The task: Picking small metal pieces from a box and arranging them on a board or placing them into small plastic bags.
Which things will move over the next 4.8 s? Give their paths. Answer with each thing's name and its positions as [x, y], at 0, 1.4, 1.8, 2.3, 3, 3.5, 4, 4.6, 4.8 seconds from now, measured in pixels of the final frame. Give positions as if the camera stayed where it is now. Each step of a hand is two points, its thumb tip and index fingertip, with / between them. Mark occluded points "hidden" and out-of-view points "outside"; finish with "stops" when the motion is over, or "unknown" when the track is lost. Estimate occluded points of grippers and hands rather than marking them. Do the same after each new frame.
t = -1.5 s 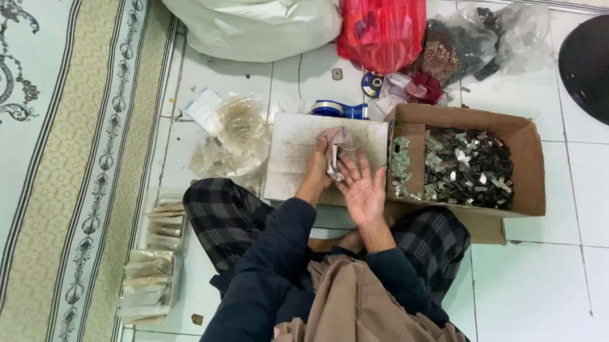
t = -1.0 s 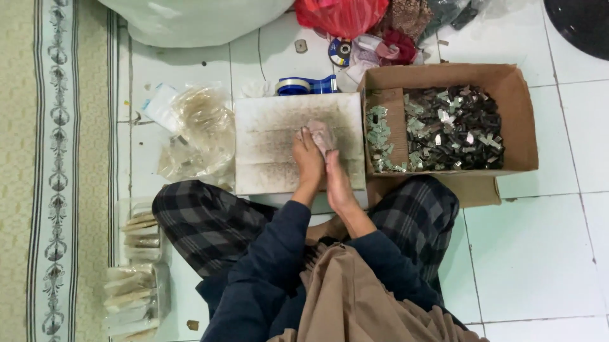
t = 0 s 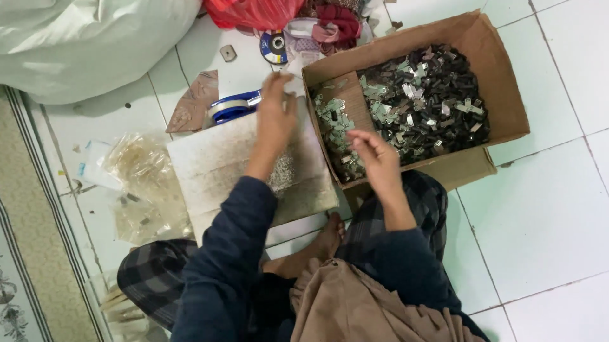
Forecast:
bunch of small metal pieces: hidden [357, 131] [357, 129] [357, 131] [357, 132] [308, 148] [266, 168] [254, 179] [254, 179]
left hand: [293, 97]/[294, 75] [353, 137]/[362, 114] [351, 136]/[356, 109] [352, 124]/[354, 107] [346, 111]/[355, 105] [283, 129]/[305, 125] [251, 142]/[257, 132] [361, 163]/[358, 159] [361, 161]/[359, 156]
right hand: [354, 143]/[347, 132] [373, 135]/[370, 127] [377, 133]/[373, 123] [377, 135]/[373, 125] [372, 134]/[373, 127] [321, 146]/[320, 139] [297, 148]/[290, 142] [369, 148]/[371, 143] [371, 154]/[372, 155]

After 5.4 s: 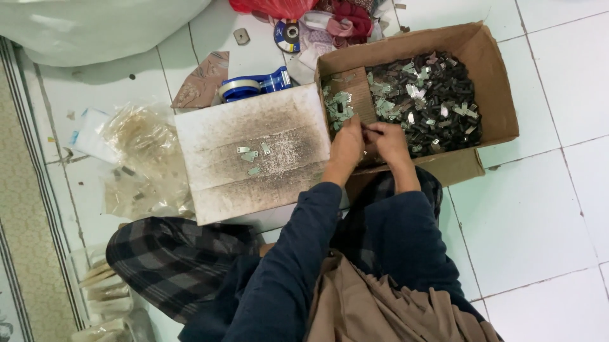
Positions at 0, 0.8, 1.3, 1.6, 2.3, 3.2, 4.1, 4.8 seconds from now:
bunch of small metal pieces: hidden [364, 129] [365, 127] [366, 126] [364, 124] [261, 140] hidden hidden
left hand: [355, 136]/[357, 125] [359, 127]/[362, 115] [358, 126]/[363, 115] [359, 125]/[361, 114] [357, 118]/[357, 117] [267, 136]/[266, 121] [353, 148]/[353, 147] [358, 122]/[354, 118]
right hand: [366, 134]/[366, 128] [370, 122]/[371, 117] [377, 118]/[375, 114] [378, 116]/[375, 112] [373, 119]/[370, 114] [320, 130]/[312, 122] [374, 146]/[372, 152] [371, 128]/[369, 122]

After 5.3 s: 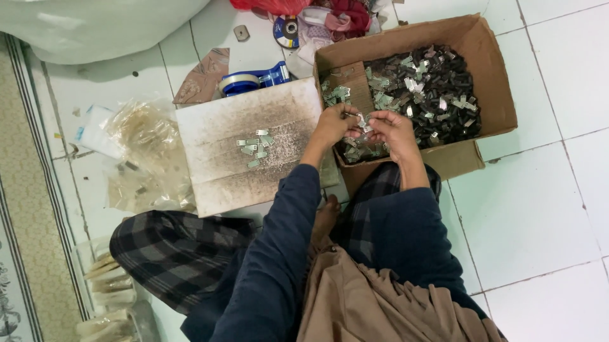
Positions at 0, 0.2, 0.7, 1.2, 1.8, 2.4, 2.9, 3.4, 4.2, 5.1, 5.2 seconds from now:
bunch of small metal pieces: [363, 123] [365, 122] [366, 121] [322, 121] [267, 137] hidden hidden hidden hidden hidden hidden
bunch of small metal pieces: hidden hidden hidden hidden hidden hidden [362, 122] [362, 114] [364, 118] [263, 136] [251, 137]
left hand: [358, 118]/[356, 112] [358, 118]/[357, 112] [359, 119]/[359, 112] [313, 125]/[314, 116] [334, 126]/[341, 115] [360, 148]/[357, 152] [353, 120]/[355, 118] [359, 112]/[360, 103] [362, 108]/[362, 108] [252, 148]/[255, 131] [237, 155]/[240, 138]
right hand: [371, 122]/[371, 114] [375, 118]/[376, 110] [369, 119]/[369, 111] [323, 122]/[323, 114] [363, 116]/[360, 110] [374, 147]/[375, 150] [364, 130]/[367, 127] [371, 119]/[372, 117] [372, 114]/[371, 113] [280, 136]/[279, 129] [277, 135]/[272, 128]

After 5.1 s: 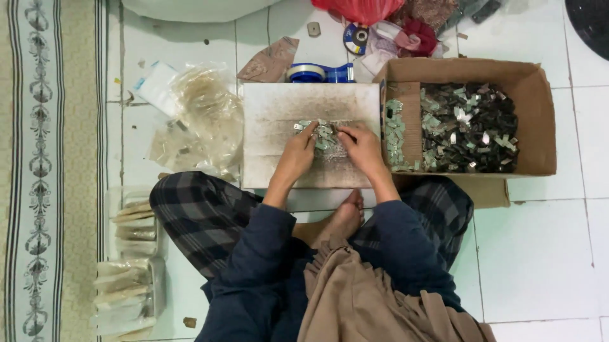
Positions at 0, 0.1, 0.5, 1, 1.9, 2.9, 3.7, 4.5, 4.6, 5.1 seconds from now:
small clear plastic bag: hidden hidden hidden hidden [204, 150] [280, 188] [297, 159] [289, 152] [286, 149] [308, 140]
left hand: [313, 138]/[317, 123] [295, 141]/[302, 126] [239, 142]/[244, 130] [230, 144]/[231, 140] [188, 151]/[186, 145] [283, 181]/[278, 180] [288, 154]/[292, 135] [276, 137]/[281, 114] [272, 130]/[281, 113] [292, 132]/[305, 119]
right hand: [338, 134]/[337, 128] [335, 132]/[332, 125] [273, 147]/[271, 141] [242, 147]/[238, 145] [243, 155]/[241, 147] [280, 188]/[285, 183] [342, 146]/[342, 138] [332, 136]/[327, 122] [328, 147]/[325, 126] [339, 143]/[341, 140]

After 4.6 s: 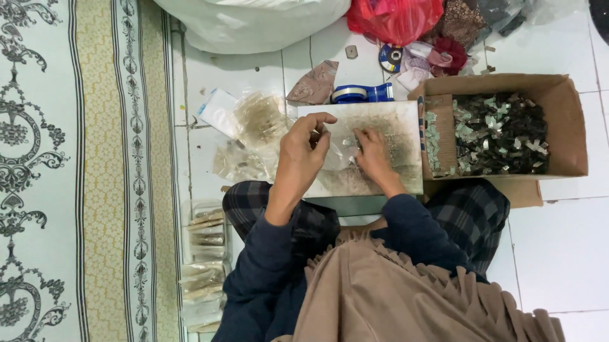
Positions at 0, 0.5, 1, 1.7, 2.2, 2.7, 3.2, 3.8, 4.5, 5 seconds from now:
small clear plastic bag: [338, 150] [350, 142] [362, 138] [347, 151] [341, 166] [357, 155] [341, 152] [356, 154] [349, 148] [356, 151]
left hand: [324, 135]/[334, 120] [336, 136]/[347, 125] [350, 129]/[362, 117] [332, 143]/[338, 131] [325, 153]/[335, 131] [343, 150]/[350, 139] [329, 143]/[337, 124] [343, 147]/[351, 131] [330, 139]/[339, 119] [344, 143]/[350, 126]
right hand: [357, 150]/[354, 131] [368, 146]/[370, 143] [369, 124]/[369, 118] [357, 152]/[358, 147] [355, 148]/[354, 140] [372, 139]/[376, 134] [377, 139]/[378, 129] [381, 146]/[378, 143] [372, 147]/[372, 136] [369, 157]/[372, 153]

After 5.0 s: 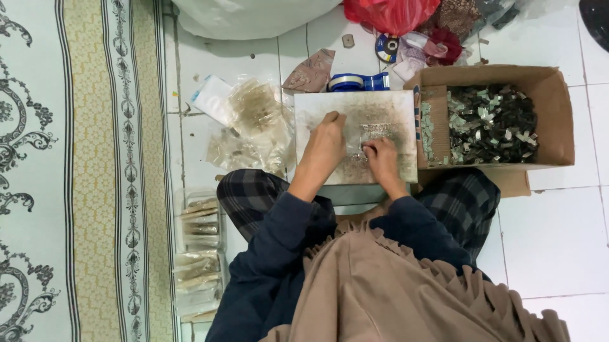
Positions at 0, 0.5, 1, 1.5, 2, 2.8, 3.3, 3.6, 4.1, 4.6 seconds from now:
small clear plastic bag: [351, 141] [359, 140] [339, 135] [344, 141] [347, 140] [341, 123] [341, 130] [344, 129] stops
left hand: [339, 132]/[345, 115] [343, 136]/[349, 121] [321, 129]/[329, 102] [333, 140]/[338, 123] [335, 140]/[341, 123] [322, 120]/[330, 93] [327, 128]/[333, 108] stops
right hand: [362, 149]/[366, 145] [368, 132]/[368, 128] [346, 156]/[353, 138] [349, 152]/[355, 145] [359, 140]/[363, 140] [352, 154]/[364, 136] [359, 138]/[362, 139] [352, 150]/[356, 144] [360, 144]/[364, 141] [372, 123]/[373, 113]

